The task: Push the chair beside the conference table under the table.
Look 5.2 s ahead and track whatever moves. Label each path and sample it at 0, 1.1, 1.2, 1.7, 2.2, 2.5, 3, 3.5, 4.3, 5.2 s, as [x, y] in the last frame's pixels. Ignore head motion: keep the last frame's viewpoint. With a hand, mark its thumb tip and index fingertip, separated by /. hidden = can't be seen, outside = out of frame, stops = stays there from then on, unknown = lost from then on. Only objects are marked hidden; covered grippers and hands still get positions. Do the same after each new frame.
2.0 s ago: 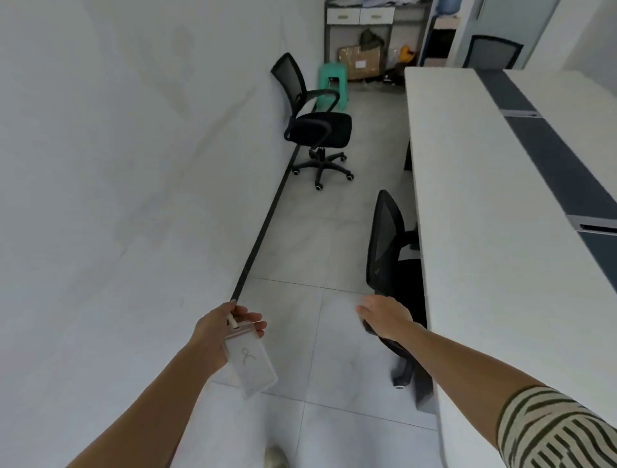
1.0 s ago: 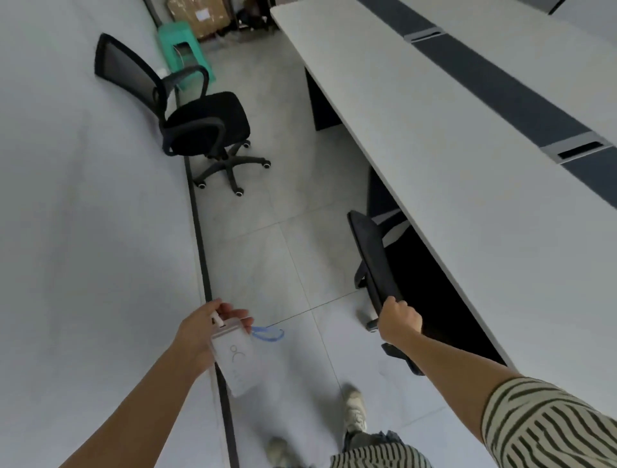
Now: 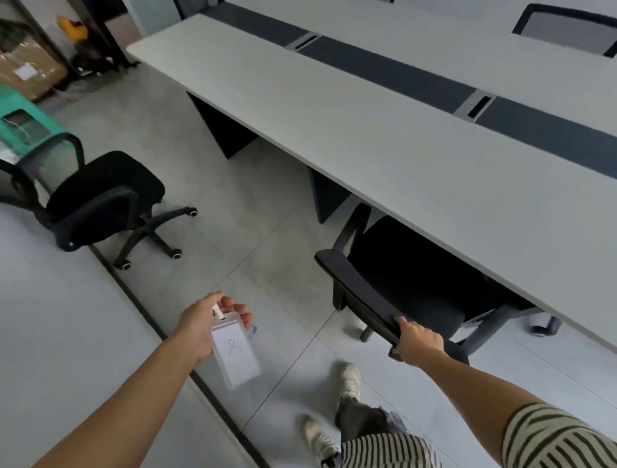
black mesh office chair: [405, 285] [376, 244] stops
black mesh office chair: [96, 198] [96, 198] [96, 198] [96, 198] [75, 197] [80, 204] [82, 210] [109, 207] [159, 150] [165, 106]
ID badge with blue lanyard: [234, 351] [134, 230] [103, 223] [19, 202] outside outside outside outside [35, 124] [101, 100]
left hand: [222, 295]/[228, 307] [119, 196]/[118, 201] [85, 187]/[84, 194] outside/[1, 180] outside outside outside outside [55, 105]/[44, 107] [105, 77]/[104, 81]
right hand: [400, 346]/[394, 318] [243, 210]/[247, 199] [214, 202]/[218, 193] [144, 167]/[148, 166] [94, 158]/[100, 160] [84, 173]/[92, 173] [100, 193]/[111, 193] [150, 182]/[156, 181] [104, 124]/[122, 139] [144, 106]/[154, 103]

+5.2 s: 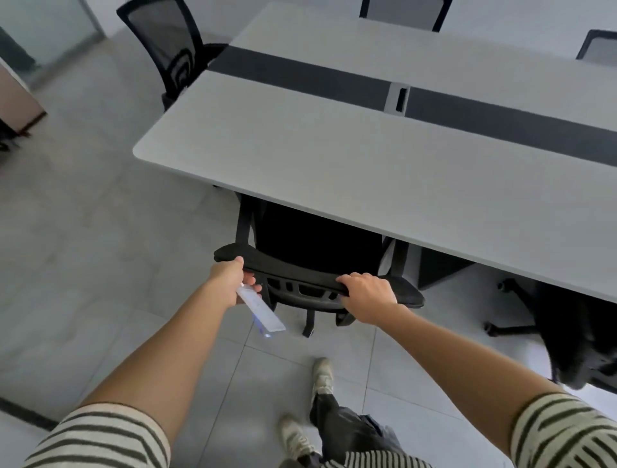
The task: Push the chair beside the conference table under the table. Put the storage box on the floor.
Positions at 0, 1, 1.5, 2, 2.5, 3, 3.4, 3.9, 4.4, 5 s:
black mesh office chair: [316, 259] [294, 222] [231, 219] [231, 219] hidden hidden hidden hidden hidden hidden
ID badge with blue lanyard: [261, 311] [197, 243] [12, 208] outside outside outside outside outside outside outside
left hand: [242, 260]/[249, 271] [173, 196]/[188, 209] outside outside outside outside outside outside outside outside
right hand: [339, 291]/[335, 273] [283, 212]/[294, 207] [86, 184]/[106, 192] outside outside outside outside outside outside outside

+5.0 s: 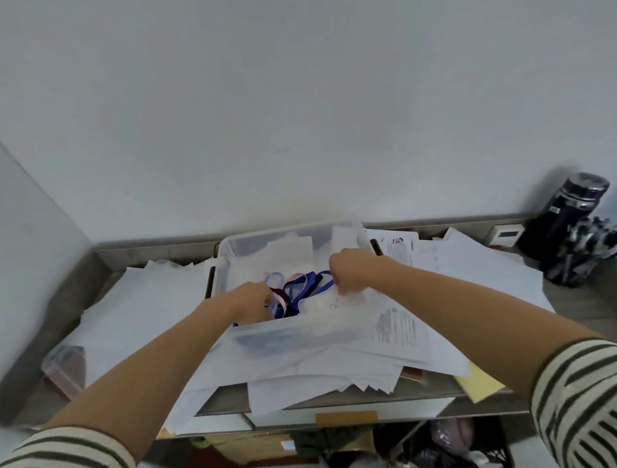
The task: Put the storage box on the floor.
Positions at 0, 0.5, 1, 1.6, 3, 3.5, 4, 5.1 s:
clear plastic box lid: [66, 365] [66, 365] [66, 365] [66, 365] outside outside [222, 283] [299, 271]
left hand: [268, 313]/[261, 315] [246, 264]/[253, 259] [29, 455]/[42, 443] outside outside outside [94, 298]/[114, 293] [226, 271]/[222, 287]
right hand: [340, 287]/[339, 277] [315, 261]/[314, 257] [143, 324]/[142, 327] outside outside [57, 432]/[80, 395] [276, 227]/[289, 234] [361, 250]/[384, 243]

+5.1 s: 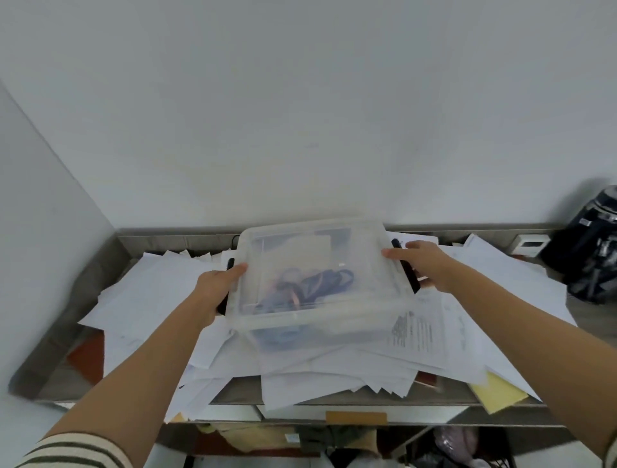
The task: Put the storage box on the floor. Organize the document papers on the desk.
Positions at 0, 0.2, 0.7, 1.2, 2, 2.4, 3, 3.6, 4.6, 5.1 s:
clear plastic storage box: [320, 297] [320, 297] [317, 296] [303, 291] outside outside outside outside hidden hidden
clear plastic box lid: [318, 270] [317, 272] [317, 271] [303, 269] outside outside outside outside hidden hidden
stack of white document papers: [174, 314] [174, 314] [174, 314] [174, 314] [174, 314] [174, 314] [174, 314] [174, 314] [255, 310] [268, 290]
left hand: [246, 265]/[240, 280] [246, 262]/[242, 269] [245, 262]/[236, 266] [215, 244]/[222, 262] outside outside outside outside [177, 322]/[177, 314] [199, 298]/[200, 306]
right hand: [382, 253]/[404, 247] [377, 250]/[383, 257] [375, 245]/[393, 249] [366, 234]/[377, 244] outside outside outside outside [291, 264]/[302, 240] [281, 236]/[279, 232]

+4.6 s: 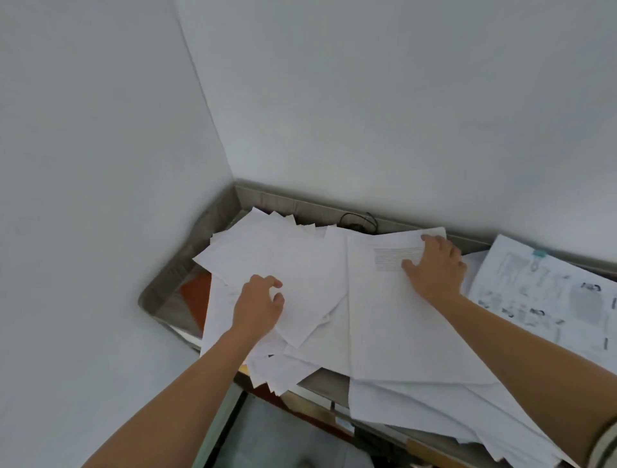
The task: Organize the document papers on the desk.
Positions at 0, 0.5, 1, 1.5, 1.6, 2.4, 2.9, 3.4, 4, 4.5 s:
stack of white document papers: [352, 299] [376, 286] [261, 270] [261, 288] [266, 285] [348, 301] [352, 301] [324, 240] [251, 287] [257, 293]
left hand: [278, 290]/[279, 281] [302, 270]/[299, 278] [225, 269]/[226, 260] [224, 276]/[225, 275] [222, 272]/[227, 267] [314, 268]/[318, 262] [321, 270]/[324, 260] [280, 225]/[292, 224] [214, 273]/[217, 274] [227, 270]/[222, 269]
right hand: [405, 263]/[425, 239] [408, 230]/[405, 225] [325, 228]/[339, 245] [317, 262]/[318, 260] [324, 264]/[324, 263] [407, 301]/[419, 302] [390, 291]/[396, 285] [363, 207]/[358, 203] [274, 254]/[292, 254] [278, 269]/[293, 270]

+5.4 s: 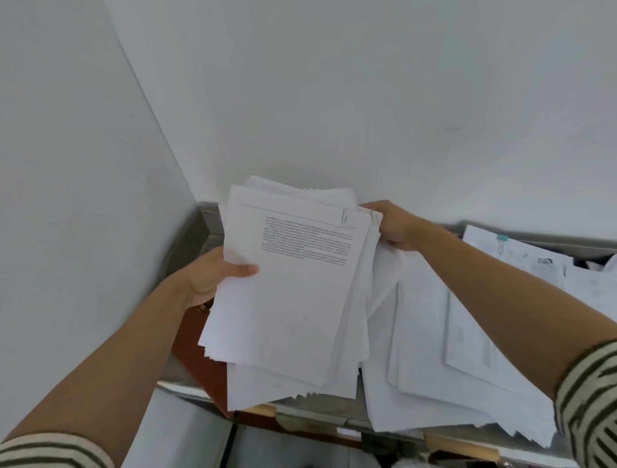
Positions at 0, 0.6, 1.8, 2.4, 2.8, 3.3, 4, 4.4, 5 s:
stack of white document papers: [292, 285] [293, 226] [288, 231] [261, 333] [266, 329] [247, 207] [277, 236] [272, 237] [304, 252]
left hand: [258, 272]/[267, 254] [253, 227]/[258, 208] [262, 237]/[260, 208] [226, 318]/[230, 313] [235, 310]/[235, 307] [213, 234]/[220, 212] [250, 247]/[248, 222] [240, 231]/[239, 202] [269, 219]/[276, 210]
right hand: [354, 231]/[346, 231] [404, 174]/[357, 206] [326, 231]/[333, 232] [313, 281]/[328, 281] [298, 309]/[309, 303] [310, 233]/[301, 219] [310, 242]/[306, 219] [301, 249]/[300, 219] [364, 154]/[368, 157]

